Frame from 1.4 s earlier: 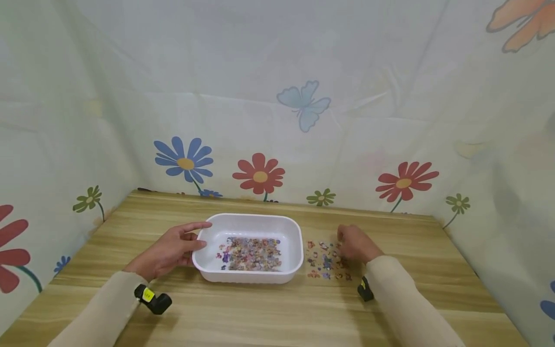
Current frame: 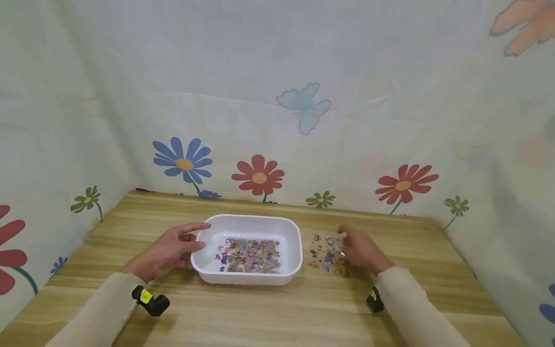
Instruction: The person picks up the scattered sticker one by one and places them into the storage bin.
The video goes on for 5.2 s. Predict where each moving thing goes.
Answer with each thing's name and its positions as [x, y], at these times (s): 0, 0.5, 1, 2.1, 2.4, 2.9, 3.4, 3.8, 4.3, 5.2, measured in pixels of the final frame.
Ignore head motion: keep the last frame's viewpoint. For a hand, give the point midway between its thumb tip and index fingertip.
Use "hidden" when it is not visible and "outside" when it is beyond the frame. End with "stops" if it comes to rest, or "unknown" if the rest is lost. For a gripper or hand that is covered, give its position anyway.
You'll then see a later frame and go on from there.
clear sheet of colorful stickers: [329, 254] [328, 251] [332, 249] [329, 240] [324, 239] [315, 240] [305, 241] [296, 240] [283, 242] [267, 245]
right hand: [333, 237] [332, 233] [333, 230] [330, 222] [326, 221] [317, 222] [308, 222] [300, 222] [292, 222] [273, 222]

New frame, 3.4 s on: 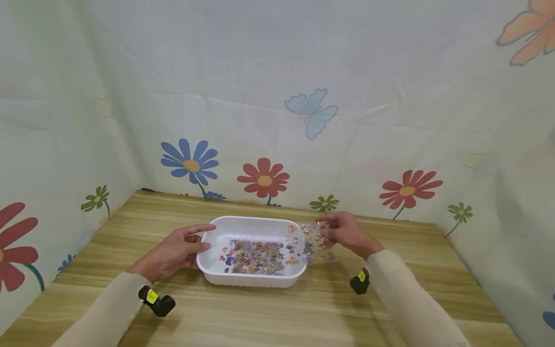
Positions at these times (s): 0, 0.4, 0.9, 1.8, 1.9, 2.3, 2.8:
clear sheet of colorful stickers: [310, 244] [300, 242] [287, 244] [272, 247] [269, 248] [264, 252] [263, 255]
right hand: [312, 225] [305, 224] [296, 225] [278, 224] [276, 225] [273, 229] [273, 232]

